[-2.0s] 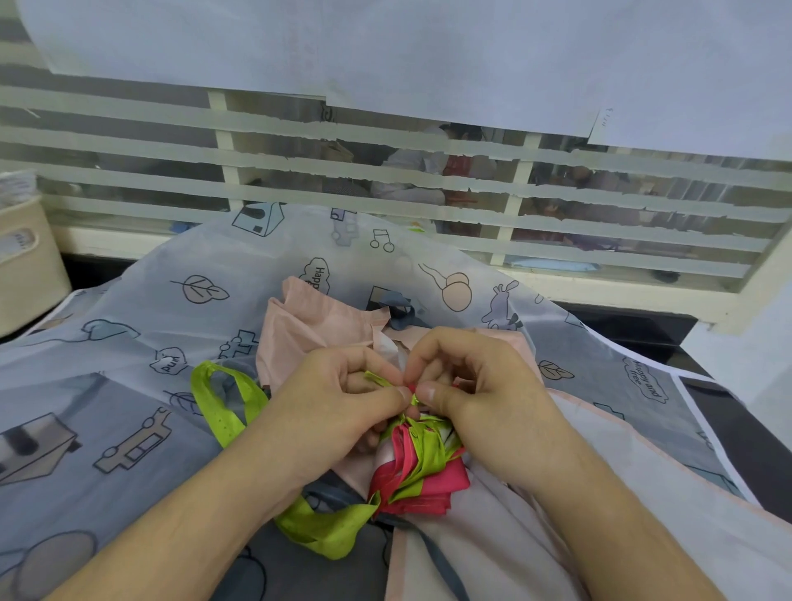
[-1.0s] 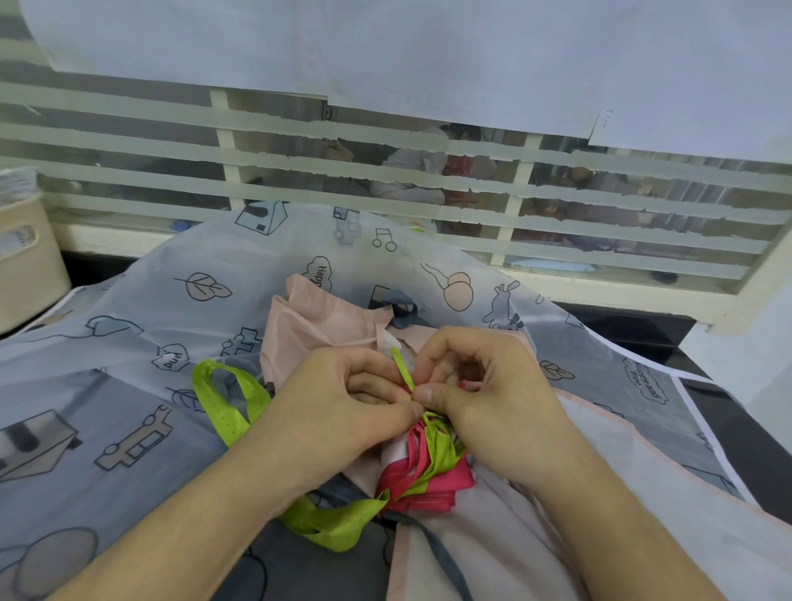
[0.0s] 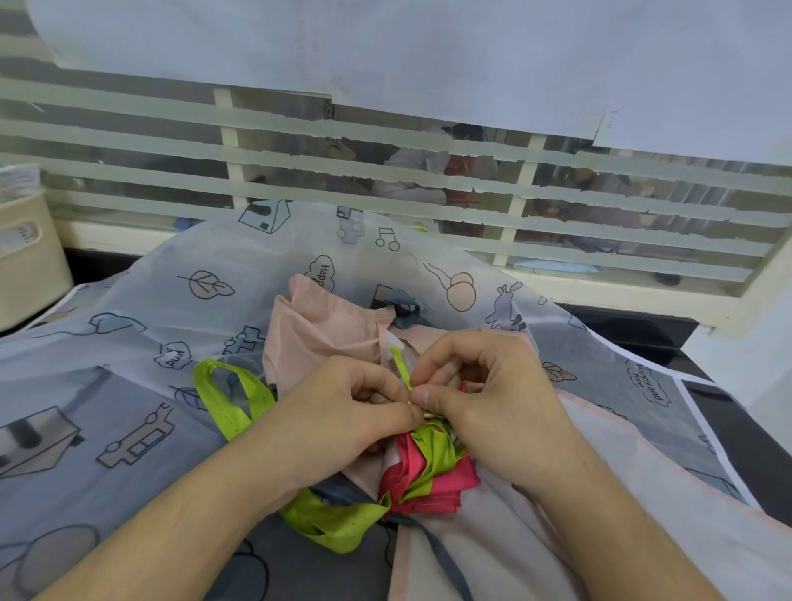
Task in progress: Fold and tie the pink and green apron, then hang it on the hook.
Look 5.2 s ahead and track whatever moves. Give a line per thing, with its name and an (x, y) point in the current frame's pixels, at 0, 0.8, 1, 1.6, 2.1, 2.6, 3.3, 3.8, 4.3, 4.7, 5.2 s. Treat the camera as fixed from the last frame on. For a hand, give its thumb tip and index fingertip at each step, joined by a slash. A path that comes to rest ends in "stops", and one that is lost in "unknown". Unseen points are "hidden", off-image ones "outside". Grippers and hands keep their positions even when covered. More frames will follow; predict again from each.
hot pink and green apron: (429, 465) (419, 451) (418, 450) (413, 452) (413, 449) (409, 444) (407, 435) (448, 354) (446, 399) (434, 445) (436, 475)
left hand: (424, 415)/(415, 426) (405, 394)/(403, 399) (403, 393)/(401, 395) (436, 415)/(418, 411) (407, 412)/(389, 420) (401, 409)/(383, 420) (391, 379)/(381, 417) (384, 339)/(391, 377) (374, 330)/(386, 342) (393, 352)/(388, 349) (405, 316)/(402, 279)
right hand: (416, 397)/(414, 390) (422, 388)/(420, 408) (420, 393)/(424, 417) (419, 385)/(424, 420) (438, 408)/(418, 404) (452, 418)/(427, 394) (464, 359)/(458, 386) (495, 335)/(498, 361) (514, 334)/(522, 367) (420, 375)/(408, 379) (394, 341)/(411, 365)

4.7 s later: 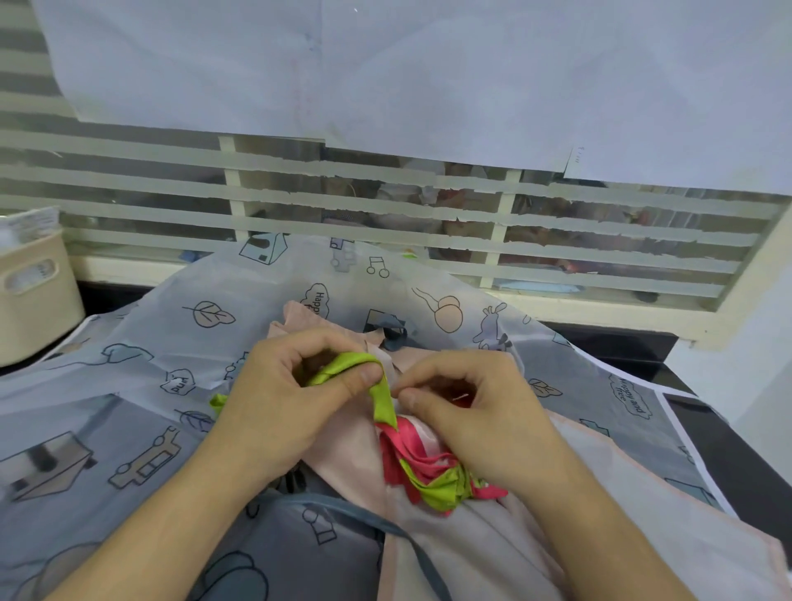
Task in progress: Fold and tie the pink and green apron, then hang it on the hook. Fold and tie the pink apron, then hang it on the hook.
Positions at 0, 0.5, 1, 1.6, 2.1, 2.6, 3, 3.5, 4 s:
hot pink and green apron: (431, 462) (433, 492) (387, 352) outside outside hidden hidden hidden hidden
left hand: (381, 373)/(376, 370) (391, 339)/(387, 306) outside unknown
right hand: (407, 393)/(395, 397) (382, 363)/(397, 384) outside unknown

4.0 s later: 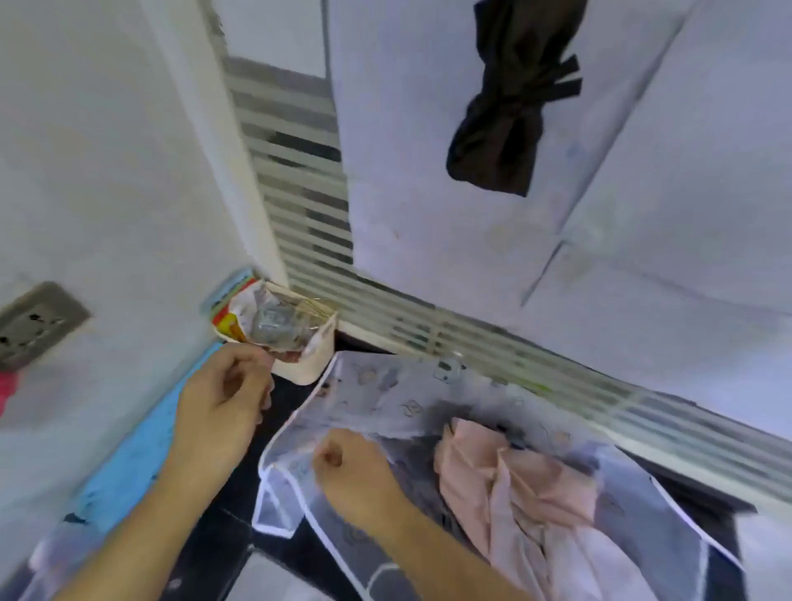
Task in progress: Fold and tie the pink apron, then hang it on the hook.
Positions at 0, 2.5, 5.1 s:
pale pink apron with blue straps: (526, 514) (713, 533) hidden
left hand: (262, 367)/(273, 374) (447, 340)/(452, 352) unknown
right hand: (329, 460)/(320, 477) outside unknown

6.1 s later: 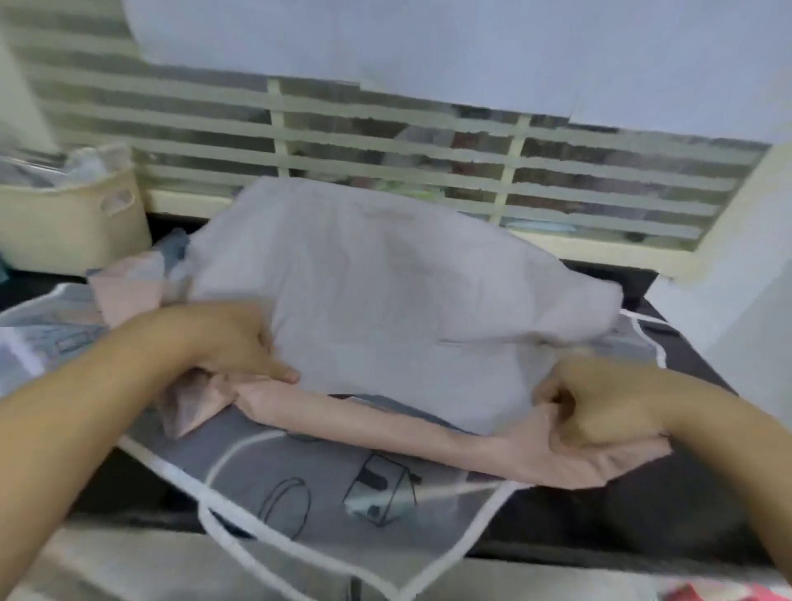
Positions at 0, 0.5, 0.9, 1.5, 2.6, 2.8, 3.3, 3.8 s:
pale pink apron with blue straps: hidden (404, 398) (401, 412) (385, 420) (404, 507) (420, 457) (433, 440) (433, 436)

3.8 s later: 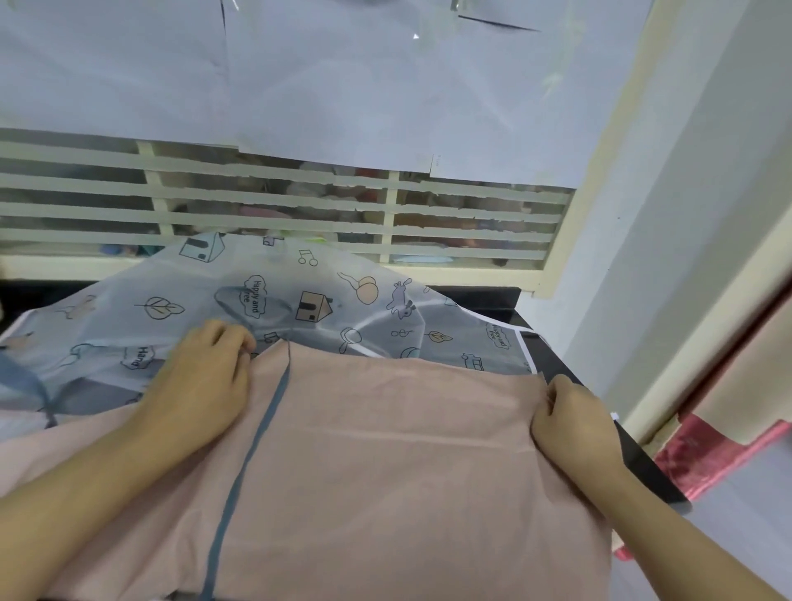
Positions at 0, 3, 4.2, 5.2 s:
pale pink apron with blue straps: (340, 471) (289, 446) (333, 459) (329, 487)
left hand: (243, 356)/(250, 353) outside (290, 494)/(294, 425) (206, 585)/(255, 542)
right hand: (560, 409)/(560, 415) (367, 417)/(361, 381) (443, 432)/(432, 393) (543, 539)/(504, 497)

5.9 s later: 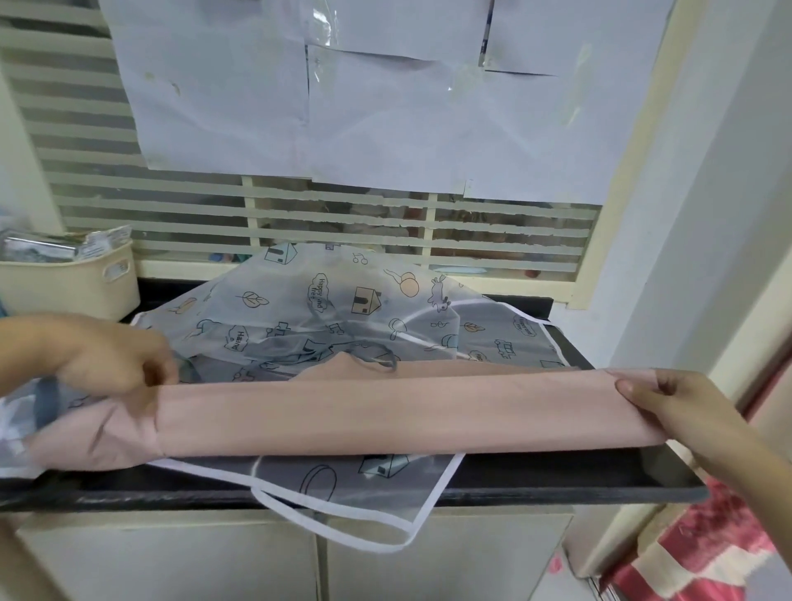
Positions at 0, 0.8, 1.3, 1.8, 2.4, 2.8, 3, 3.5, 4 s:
pale pink apron with blue straps: (371, 415) (375, 399) (349, 407) (355, 418) (348, 421) (348, 421) (337, 415) (325, 413) (356, 421)
left hand: (143, 422)/(144, 416) (125, 394)/(132, 388) (133, 342)/(142, 343) (210, 365)/(220, 336) (337, 433)/(323, 377) (343, 438)/(345, 387) (342, 438)/(343, 388) (322, 419)/(323, 383) (341, 435)/(336, 380)
right hand: (620, 388)/(609, 383) (629, 381)/(620, 381) (613, 387)/(610, 397) (569, 379)/(560, 383) (419, 397)/(413, 371) (378, 362)/(381, 364) (361, 310)/(354, 315) (371, 471)/(342, 480) (497, 413)/(500, 384)

